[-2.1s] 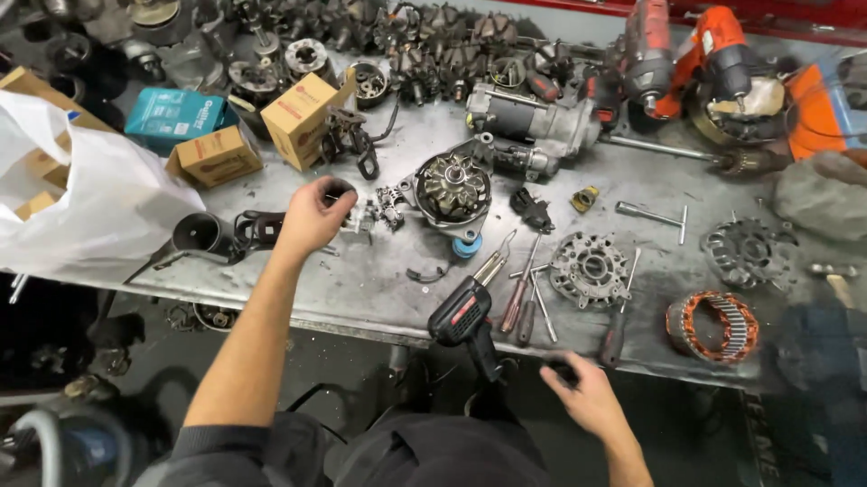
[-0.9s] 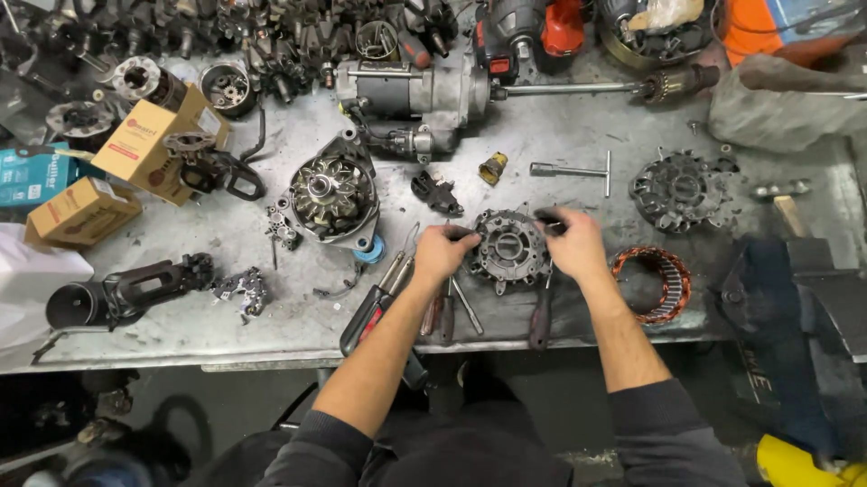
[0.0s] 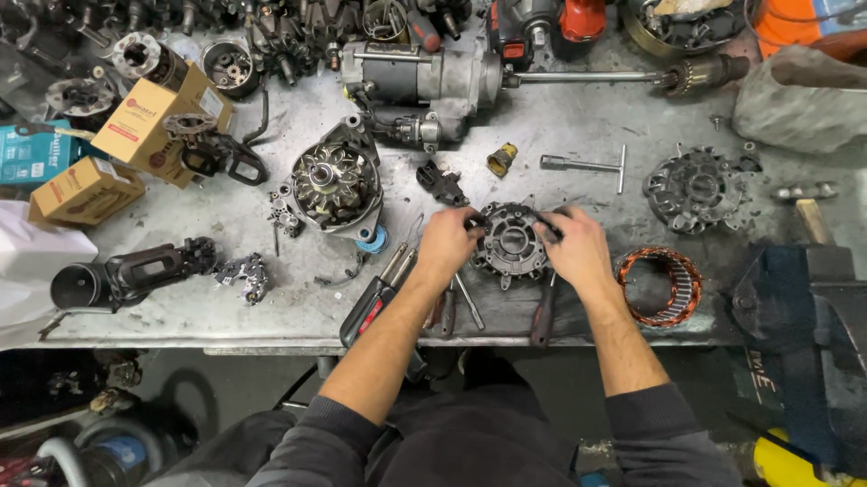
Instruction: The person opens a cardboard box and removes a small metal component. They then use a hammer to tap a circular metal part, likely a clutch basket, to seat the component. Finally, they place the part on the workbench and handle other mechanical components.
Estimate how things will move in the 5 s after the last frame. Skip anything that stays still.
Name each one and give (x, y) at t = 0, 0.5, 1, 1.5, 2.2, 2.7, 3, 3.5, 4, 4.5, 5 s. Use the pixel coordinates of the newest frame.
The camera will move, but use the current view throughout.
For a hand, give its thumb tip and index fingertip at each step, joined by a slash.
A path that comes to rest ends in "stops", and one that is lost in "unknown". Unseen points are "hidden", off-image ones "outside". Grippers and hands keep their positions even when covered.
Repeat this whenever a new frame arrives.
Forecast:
perforated silver horseshoe-shaped rectifier plate: (244, 276) (244, 276) (244, 276) (244, 276) (244, 276) (244, 276) (228, 269) (291, 262) (399, 310) (496, 306) (521, 232)
curved black plastic insert: (475, 221) (501, 210) (516, 211) (506, 214) hidden hidden hidden hidden hidden hidden hidden
curved black plastic insert: (547, 225) (549, 227) (552, 230) (558, 244) (558, 256) (575, 312) (556, 312) (475, 327) (448, 326) hidden hidden
left hand: (479, 231)/(479, 214) (491, 232)/(502, 203) (499, 243)/(524, 200) (480, 243)/(517, 208) (463, 255)/(473, 244) (332, 286)/(327, 271) (276, 289)/(250, 270) (231, 280)/(246, 280) (331, 321)/(338, 336) (463, 308)/(471, 315) (489, 267)/(482, 233)
right hand: (537, 226)/(544, 215) (543, 230)/(544, 213) (542, 237)/(544, 212) (542, 252)/(548, 225) (545, 261)/(549, 247) (555, 310)/(563, 302) (537, 319)/(543, 305) (456, 338)/(461, 318) (435, 329)/(434, 309) (487, 334)/(514, 283) (525, 243)/(543, 214)

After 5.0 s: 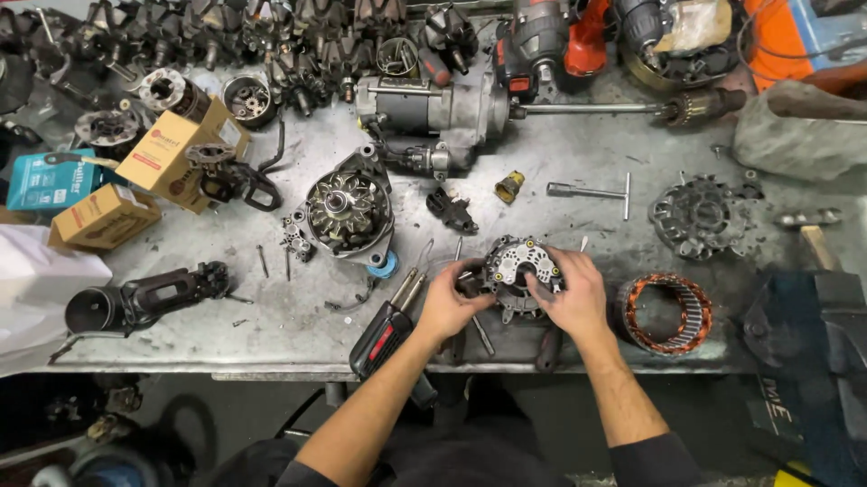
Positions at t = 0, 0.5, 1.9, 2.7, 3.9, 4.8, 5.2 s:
perforated silver horseshoe-shaped rectifier plate: (523, 264) (523, 265) (527, 272) (528, 272) (531, 273) (354, 279) (273, 333)
left hand: (493, 299)/(485, 265) (493, 287)/(483, 266) (501, 294)/(498, 272) (507, 292)/(519, 237) (507, 293)/(522, 246) (344, 312)/(329, 292) (258, 369)/(241, 353)
right hand: (527, 275)/(545, 247) (524, 274)/(544, 250) (527, 291)/(552, 258) (529, 292)/(552, 256) (534, 291)/(565, 270) (527, 277)/(559, 255) (518, 273)/(555, 258)

